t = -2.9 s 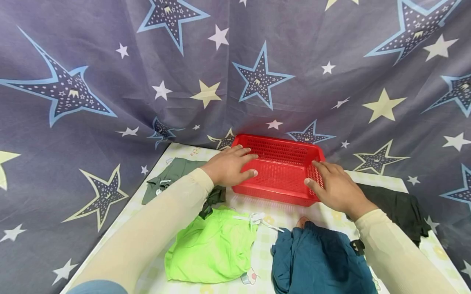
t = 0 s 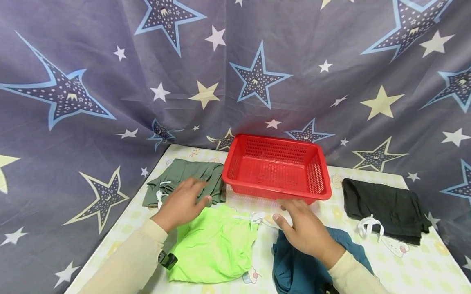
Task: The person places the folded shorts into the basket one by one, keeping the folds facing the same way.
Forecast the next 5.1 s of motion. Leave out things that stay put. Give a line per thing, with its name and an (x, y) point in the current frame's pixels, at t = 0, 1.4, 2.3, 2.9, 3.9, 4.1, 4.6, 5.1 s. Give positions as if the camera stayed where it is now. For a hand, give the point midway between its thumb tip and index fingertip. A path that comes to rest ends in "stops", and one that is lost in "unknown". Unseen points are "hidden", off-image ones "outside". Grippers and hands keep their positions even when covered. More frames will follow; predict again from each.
neon green shorts: (215, 247) (215, 247) (216, 246) (222, 243) (234, 232) (236, 228) (247, 215) (260, 200)
left hand: (204, 190) (184, 225) (196, 223) (201, 218) (209, 209) (211, 205) (217, 192) (231, 178)
right hand: (269, 209) (249, 239) (241, 242) (240, 233) (255, 227) (258, 222) (269, 210) (280, 196)

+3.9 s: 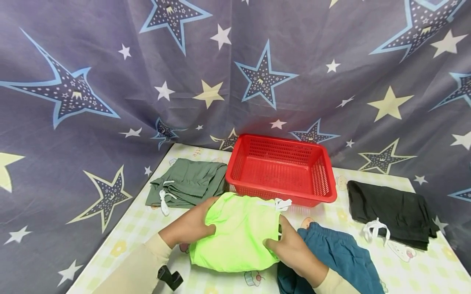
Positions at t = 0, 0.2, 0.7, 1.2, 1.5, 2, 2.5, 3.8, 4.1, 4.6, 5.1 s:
neon green shorts: (238, 234) (240, 229) (251, 217) (264, 202) (269, 193) (278, 180) (280, 171) (278, 164) (279, 165) (278, 169) (278, 174)
left hand: (212, 209) (215, 205) (221, 193) (235, 179) (241, 170) (250, 161) (252, 154) (254, 149) (255, 151) (255, 157) (252, 161)
right hand: (259, 228) (262, 224) (273, 212) (285, 198) (290, 190) (296, 176) (299, 168) (292, 158) (289, 161) (288, 164) (286, 167)

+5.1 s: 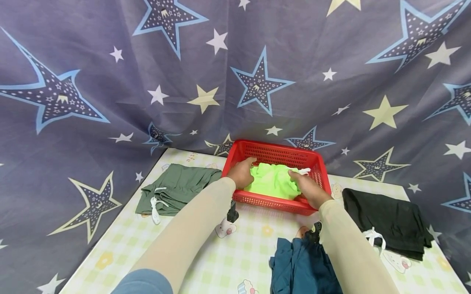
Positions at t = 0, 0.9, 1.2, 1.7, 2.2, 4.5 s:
left hand: (247, 167) (248, 173) (250, 170) (263, 175) (265, 218) (269, 264)
right hand: (282, 174) (289, 168) (293, 167) (320, 169) (348, 202) (330, 282)

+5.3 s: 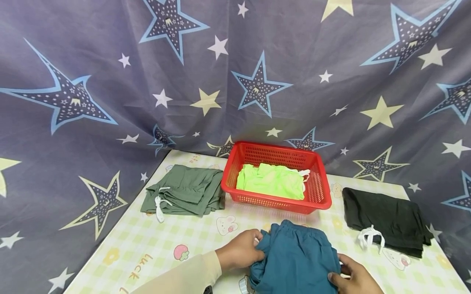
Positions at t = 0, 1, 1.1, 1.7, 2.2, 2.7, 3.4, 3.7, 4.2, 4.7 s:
teal blue shorts: (297, 260) (300, 237) (299, 234) (288, 207) (283, 192) (281, 180) (277, 170) (276, 171) (275, 177) (276, 178)
left hand: (258, 249) (258, 221) (258, 219) (250, 196) (248, 182) (249, 168) (248, 159) (249, 160) (249, 167) (246, 167)
right hand: (322, 266) (329, 231) (328, 228) (314, 201) (309, 187) (303, 173) (297, 165) (296, 166) (295, 173) (296, 176)

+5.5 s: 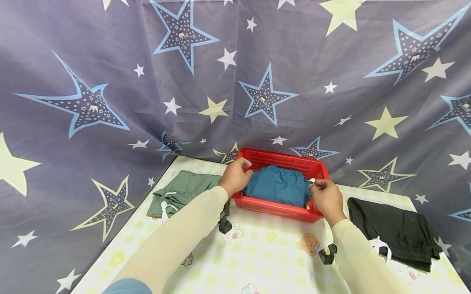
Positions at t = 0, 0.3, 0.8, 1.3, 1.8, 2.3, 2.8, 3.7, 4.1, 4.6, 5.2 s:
olive green shorts: (183, 189) (183, 189) (183, 189) (199, 196) (197, 205) (204, 222) (222, 236) (261, 252) (266, 253) stops
left hand: (244, 167) (233, 163) (188, 164) (177, 189) (175, 196) (178, 212) (198, 220) (230, 227) (232, 238) (239, 233) (238, 236)
right hand: (307, 183) (307, 183) (293, 195) (271, 219) (264, 225) (256, 232) (254, 236) (283, 246) (289, 248) (289, 249) (294, 246)

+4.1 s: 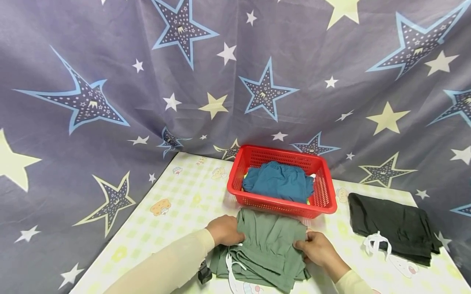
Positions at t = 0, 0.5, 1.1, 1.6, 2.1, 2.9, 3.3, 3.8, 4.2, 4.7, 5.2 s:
olive green shorts: (266, 248) (268, 249) (268, 247) (273, 243) (279, 217) (284, 183) (284, 176) (282, 175) (283, 177) stops
left hand: (232, 233) (239, 229) (239, 232) (239, 225) (248, 200) (252, 169) (255, 164) (255, 164) (256, 167) (252, 176) (245, 168)
right hand: (289, 243) (289, 244) (294, 241) (300, 234) (309, 207) (310, 176) (310, 168) (306, 169) (304, 172) (305, 175) (343, 172)

